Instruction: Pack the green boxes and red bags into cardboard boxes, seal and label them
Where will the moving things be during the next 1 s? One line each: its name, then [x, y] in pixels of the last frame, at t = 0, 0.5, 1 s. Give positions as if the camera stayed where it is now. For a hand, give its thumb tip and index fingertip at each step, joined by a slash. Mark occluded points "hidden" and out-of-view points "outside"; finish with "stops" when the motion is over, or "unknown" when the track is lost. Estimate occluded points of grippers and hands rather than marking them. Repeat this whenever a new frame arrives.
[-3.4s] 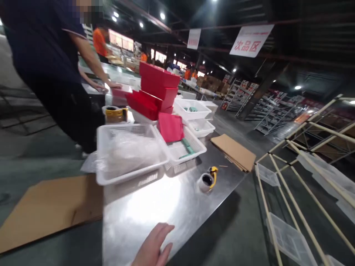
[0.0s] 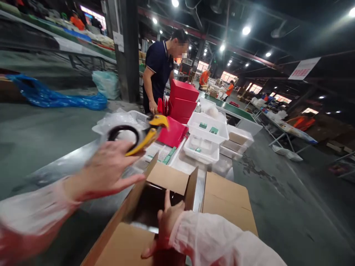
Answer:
yellow tape dispenser: [137, 137] [147, 198] [128, 168]
left hand: [143, 178]/[142, 161] [145, 216]/[143, 216] [145, 191]/[152, 181]

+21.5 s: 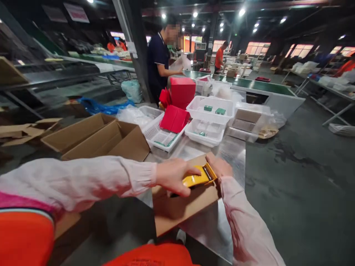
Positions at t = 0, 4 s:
yellow tape dispenser: [195, 177] [186, 153]
flat red gift bag: [174, 119] [179, 146]
left hand: [187, 191]/[201, 175] [150, 136]/[162, 137]

